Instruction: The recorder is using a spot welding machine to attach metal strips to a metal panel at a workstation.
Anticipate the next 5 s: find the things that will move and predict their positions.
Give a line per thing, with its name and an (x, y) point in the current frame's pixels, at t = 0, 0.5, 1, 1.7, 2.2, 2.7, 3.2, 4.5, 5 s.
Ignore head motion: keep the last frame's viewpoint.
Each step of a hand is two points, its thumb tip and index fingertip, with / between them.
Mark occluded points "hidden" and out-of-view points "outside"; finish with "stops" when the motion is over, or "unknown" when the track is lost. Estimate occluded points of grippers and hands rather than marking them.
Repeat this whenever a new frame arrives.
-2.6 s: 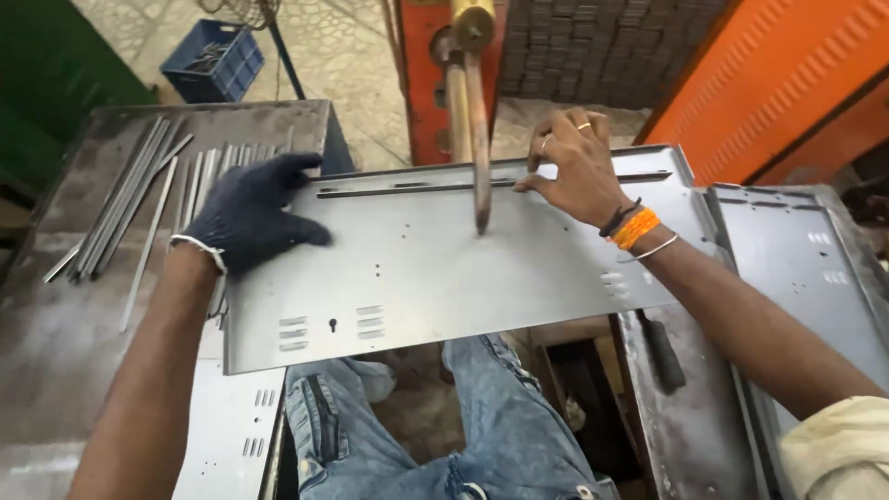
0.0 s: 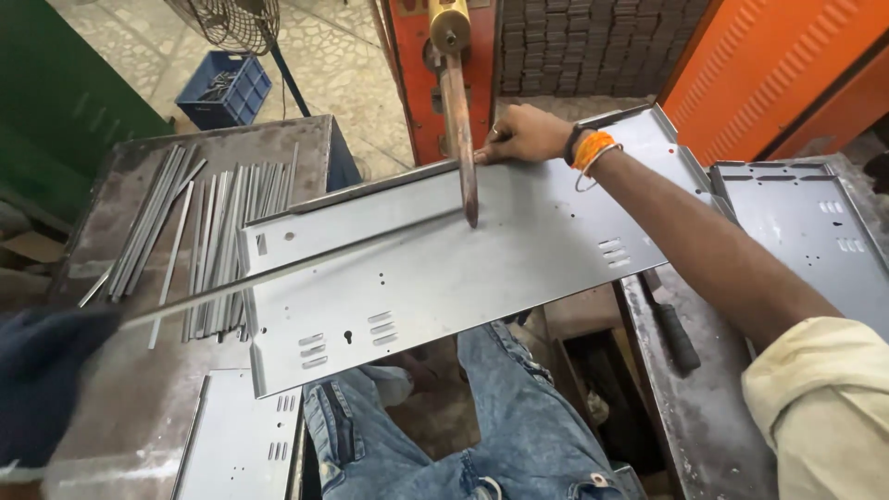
grey perforated metal panel: (479, 250) (469, 255) (466, 255) (470, 249) (470, 247) (468, 246) (469, 246) (458, 252) (487, 290)
long metal guide bar: (465, 164) (472, 157) (453, 170) (450, 169) (458, 167) (456, 168) (448, 169) (455, 163) (488, 194)
thin metal strip: (299, 264) (464, 167) (453, 180) (451, 178) (459, 177) (457, 177) (449, 178) (455, 170) (488, 202)
left hand: (113, 317)/(124, 306) (326, 217)/(307, 225) (275, 209)/(277, 197) (285, 216)/(281, 184) (285, 216)/(284, 205) (280, 207)/(282, 199) (233, 170)/(263, 168) (292, 205)/(288, 207) (313, 233)/(310, 229)
right hand: (477, 158)/(493, 153) (479, 161)/(480, 155) (491, 170)/(492, 163) (487, 164)/(488, 158) (488, 166)/(481, 158) (489, 168)/(479, 157) (487, 167)/(495, 168) (497, 160)/(509, 159) (529, 193)/(539, 188)

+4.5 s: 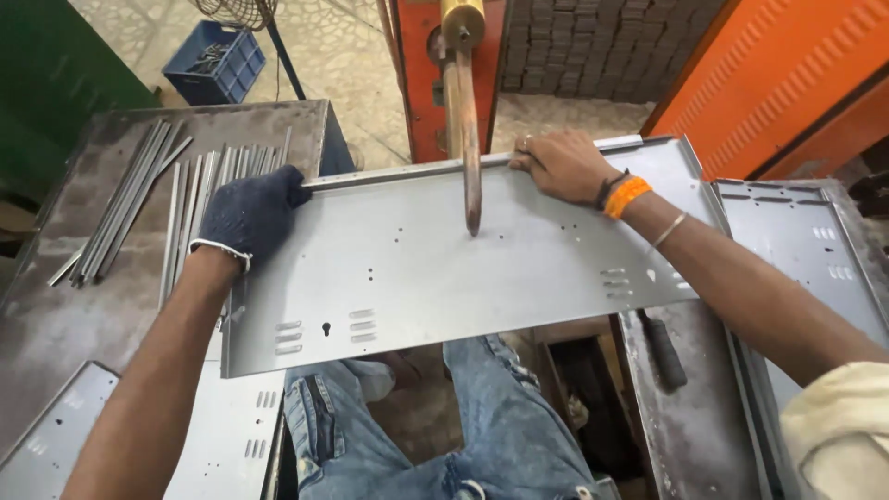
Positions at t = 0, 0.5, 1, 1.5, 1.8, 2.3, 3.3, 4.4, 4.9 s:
grey perforated metal panel: (469, 254) (498, 296) (530, 297) (582, 313) (607, 297) (672, 294) (415, 310) (304, 343) (316, 344)
long metal guide bar: (472, 162) (506, 197) (536, 198) (588, 215) (608, 200) (668, 203) (411, 217) (324, 238) (323, 241)
thin metal strip: (472, 169) (505, 205) (534, 207) (587, 223) (607, 208) (667, 211) (410, 224) (325, 246) (324, 249)
left hand: (299, 196)/(294, 197) (320, 226)/(316, 222) (365, 218)/(358, 211) (410, 227)/(410, 224) (450, 212)/(440, 210) (458, 177)/(475, 169) (406, 234)/(394, 215) (370, 250)/(341, 249) (377, 257)/(343, 257)
right hand: (515, 162)/(527, 161) (547, 199)/(557, 194) (546, 208)/(573, 204) (599, 218)/(615, 215) (611, 209)/(635, 203) (670, 208)/(688, 204) (514, 212)/(537, 216) (521, 212)/(520, 211) (524, 210)/(519, 207)

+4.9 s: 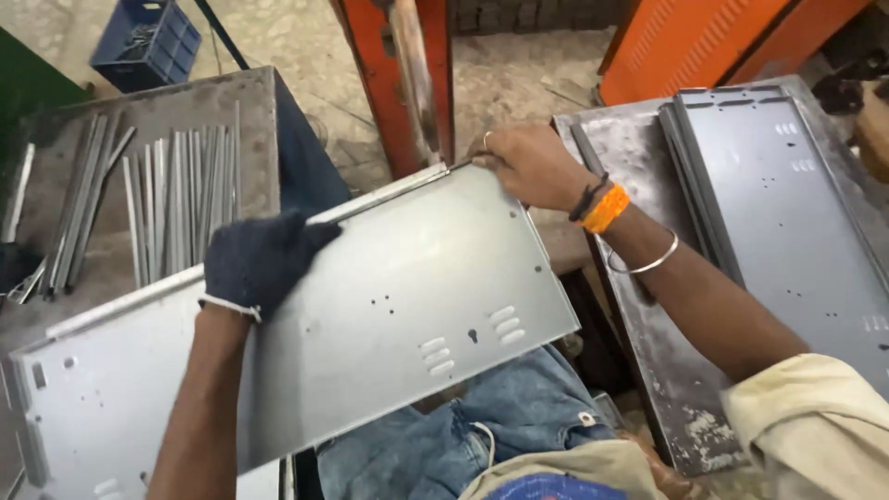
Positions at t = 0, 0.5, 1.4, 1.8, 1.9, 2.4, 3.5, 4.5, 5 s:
grey perforated metal panel: (292, 340) (376, 373) (326, 413) outside (230, 433) stops
grey perforated metal panel: (785, 215) (785, 215) (785, 215) (785, 215) (785, 215) (785, 215) (843, 281) (506, 265) (437, 231)
long metal guide bar: (278, 233) (404, 296) (554, 250) (427, 310) (417, 322) (563, 306) (675, 233) (625, 149) (481, 143)
left hand: (338, 241)/(304, 246) (427, 303)/(396, 302) (272, 360)/(272, 360) outside outside (513, 279)/(527, 280) (699, 304)/(683, 282) (391, 260)/(377, 236) (304, 249)/(267, 166)
right hand: (484, 169)/(480, 165) (492, 286)/(485, 254) (601, 271)/(607, 262) (495, 323)/(496, 325) (483, 333)/(485, 334) (570, 325)/(582, 314) (681, 244)/(681, 250) (661, 186)/(654, 183) (489, 145)/(510, 129)

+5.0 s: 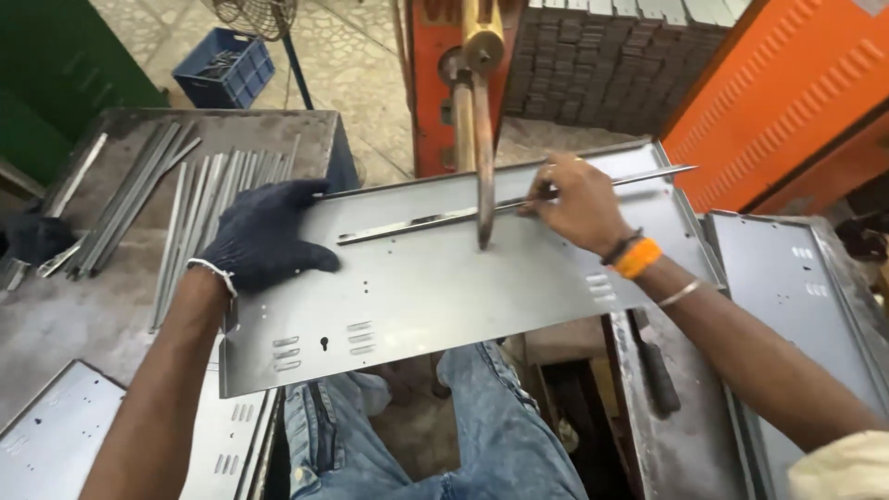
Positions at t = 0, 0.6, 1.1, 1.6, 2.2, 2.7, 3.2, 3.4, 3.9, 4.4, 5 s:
grey perforated metal panel: (465, 271) (475, 268) (463, 243) (460, 241) (460, 258) (471, 265) (474, 266) (479, 267) (470, 264) (476, 264) (477, 266)
long metal guide bar: (514, 207) (496, 181) (510, 181) (508, 183) (496, 179) (491, 180) (491, 178) (495, 179) (481, 177) (467, 183) (477, 180)
thin metal strip: hidden hidden (271, 215) (278, 250) (238, 318) (266, 264) (484, 188) (494, 190) (483, 186) (472, 191) (479, 190)
left hand: (337, 266)/(324, 189) (230, 173)/(234, 172) (263, 287)/(258, 273) (288, 298)/(276, 304) (233, 349)/(235, 347) (72, 360)/(81, 339) (362, 200)/(354, 198) (357, 190)/(348, 184) (295, 206)/(299, 197) (278, 194)/(288, 175) (311, 205)/(314, 191)
right hand: (521, 210)/(542, 200) (509, 186)/(514, 180) (507, 187)/(526, 191) (509, 186)/(521, 184) (505, 185)/(508, 179) (499, 175)/(506, 171) (497, 178)/(497, 174) (499, 185)/(497, 175) (503, 179)/(507, 176) (479, 191)/(487, 183) (478, 189)/(490, 182)

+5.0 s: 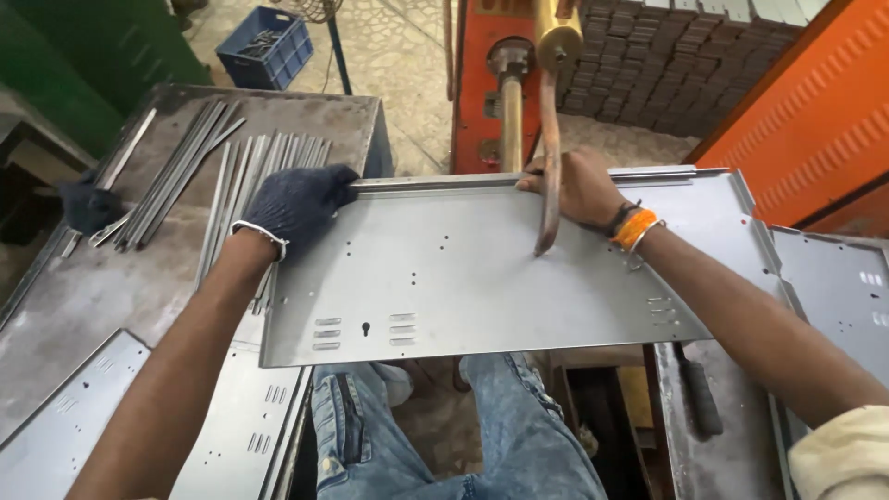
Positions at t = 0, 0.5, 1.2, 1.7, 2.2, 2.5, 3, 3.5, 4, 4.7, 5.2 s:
grey perforated metal panel: (517, 269) (506, 280) (535, 329) (602, 335) (652, 326) (673, 329) (713, 329) (675, 333) (666, 332) (467, 307) (456, 320)
long metal guide bar: (521, 178) (526, 188) (554, 229) (618, 230) (656, 225) (682, 229) (718, 233) (679, 231) (676, 229) (487, 211) (471, 223)
thin metal strip: (521, 187) (523, 193) (550, 235) (613, 239) (649, 234) (675, 237) (710, 240) (671, 239) (669, 237) (480, 218) (464, 231)
left hand: (348, 194)/(350, 179) (350, 204)/(348, 196) (368, 244)/(360, 238) (433, 237)/(430, 231) (477, 229)/(481, 214) (502, 230)/(504, 202) (525, 211)/(529, 182) (493, 197)/(494, 177) (513, 231)/(489, 224) (398, 218)/(386, 194) (510, 236)/(482, 231)
right hand: (521, 187)/(533, 180) (564, 191)/(574, 190) (590, 236)/(598, 234) (637, 238)/(686, 248) (676, 237)/(716, 242) (699, 238)/(745, 252) (732, 242)/(762, 245) (700, 238)/(749, 251) (691, 239)/(731, 246) (592, 226)/(601, 219) (573, 232)/(575, 223)

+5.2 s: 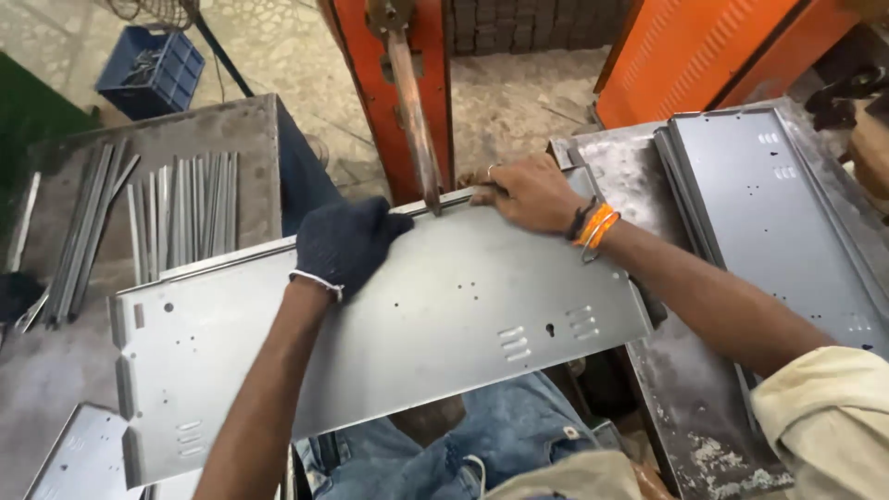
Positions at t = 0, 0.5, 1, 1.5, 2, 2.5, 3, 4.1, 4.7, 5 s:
grey perforated metal panel: (382, 319) (287, 345) (269, 356) (291, 349) (323, 350) (366, 417) (365, 448) outside outside outside
long metal guide bar: (368, 218) (286, 235) (268, 243) (289, 238) (317, 239) (378, 315) (380, 346) (503, 334) (391, 370) (569, 315)
thin metal strip: (368, 226) (286, 243) (269, 252) (290, 246) (317, 246) hidden hidden hidden hidden hidden
left hand: (408, 221)/(383, 222) (343, 237)/(307, 244) (322, 247)/(282, 262) (335, 244)/(298, 255) (362, 239)/(326, 250) (417, 321)/(376, 327) (402, 364)/(373, 347) outside (326, 365)/(349, 361) (539, 322)/(544, 312)
right hand: (475, 197)/(476, 186) (479, 194)/(473, 185) (486, 196)/(459, 188) (490, 184)/(469, 181) (518, 188)/(510, 187) (515, 287)/(505, 255) (453, 338)/(450, 305) (544, 347)/(556, 340) (443, 380)/(454, 372) (571, 335)/(583, 335)

